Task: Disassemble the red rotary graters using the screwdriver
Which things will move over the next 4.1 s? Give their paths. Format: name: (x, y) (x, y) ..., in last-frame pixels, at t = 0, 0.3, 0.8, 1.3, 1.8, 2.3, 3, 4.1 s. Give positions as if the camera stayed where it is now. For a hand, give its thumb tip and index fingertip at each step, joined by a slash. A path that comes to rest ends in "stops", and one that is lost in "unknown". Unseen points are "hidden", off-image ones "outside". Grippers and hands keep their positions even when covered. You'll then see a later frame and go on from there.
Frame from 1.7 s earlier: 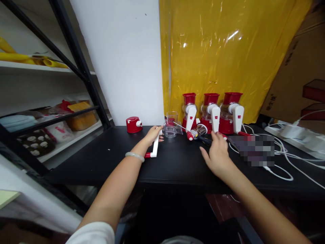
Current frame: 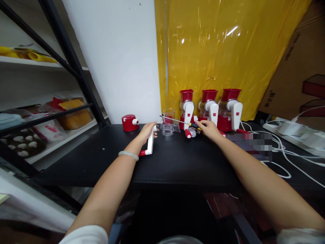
left hand: (157, 122)/(157, 126) (155, 119)/(157, 124) (157, 117)/(160, 123) (153, 117)/(158, 122) (152, 117)/(157, 121) (152, 117)/(156, 121) (154, 118)/(157, 121) (155, 120)/(157, 124)
right hand: (195, 121)/(198, 129) (195, 121)/(197, 129) (194, 123)/(197, 130) (197, 121)/(198, 128) (196, 121)/(196, 128) (196, 121)/(196, 128) (196, 118)/(196, 119) (196, 120)/(198, 126)

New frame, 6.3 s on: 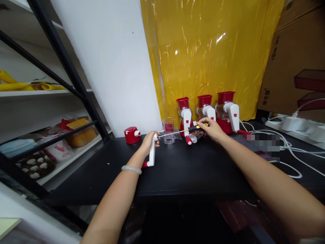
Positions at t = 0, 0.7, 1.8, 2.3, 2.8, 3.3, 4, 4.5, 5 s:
right hand: (197, 123)/(199, 125) (199, 121)/(199, 120) (199, 120)/(200, 120) (199, 119)/(200, 121) (199, 118)/(201, 125) (199, 124)/(201, 121) (198, 120)/(201, 122) (200, 123)/(201, 118) (199, 119)/(201, 129)

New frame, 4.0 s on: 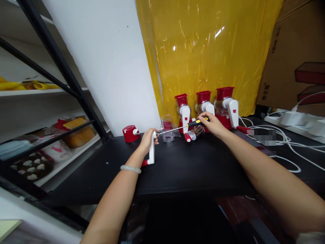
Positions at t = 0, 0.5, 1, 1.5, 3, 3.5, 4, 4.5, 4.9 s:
right hand: (197, 117)/(199, 119) (198, 120)/(200, 114) (198, 116)/(200, 125) (196, 118)/(200, 123) (198, 119)/(199, 116) (199, 122)/(199, 115) (197, 117)/(198, 123) (197, 120)/(197, 119) (198, 122)/(197, 117)

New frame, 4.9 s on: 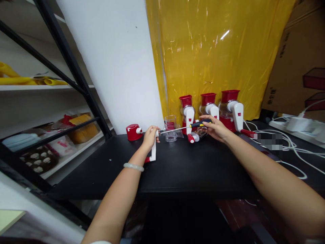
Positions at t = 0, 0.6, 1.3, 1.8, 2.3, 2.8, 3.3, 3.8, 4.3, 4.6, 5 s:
right hand: (202, 123)/(202, 118) (201, 119)/(201, 124) (204, 123)/(204, 116) (207, 114)/(204, 119) (202, 119)/(203, 118) (204, 117)/(203, 121) (202, 122)/(204, 119) (204, 117)/(202, 123) (203, 120)/(204, 119) (202, 118)/(203, 123) (204, 122)/(206, 119)

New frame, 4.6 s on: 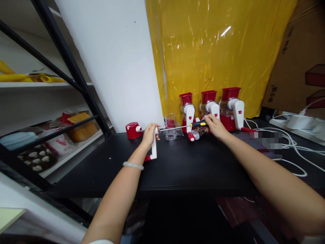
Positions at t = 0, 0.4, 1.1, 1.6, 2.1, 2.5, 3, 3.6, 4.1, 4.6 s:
right hand: (203, 116)/(204, 121) (205, 120)/(206, 117) (203, 117)/(204, 118) (209, 113)/(207, 117) (204, 117)/(206, 114) (207, 116)/(206, 114) (205, 117)/(205, 116) (205, 115)/(205, 117) (210, 110)/(204, 118) (207, 115)/(205, 116)

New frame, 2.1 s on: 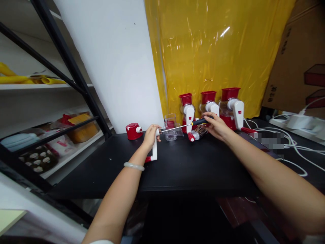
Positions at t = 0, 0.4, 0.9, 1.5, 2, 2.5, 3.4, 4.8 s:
right hand: (203, 117)/(205, 115) (206, 116)/(206, 115) (205, 118)/(205, 116) (204, 115)/(205, 117) (209, 111)/(204, 118) (206, 116)/(204, 117) (208, 111)/(204, 118) (204, 115)/(204, 118)

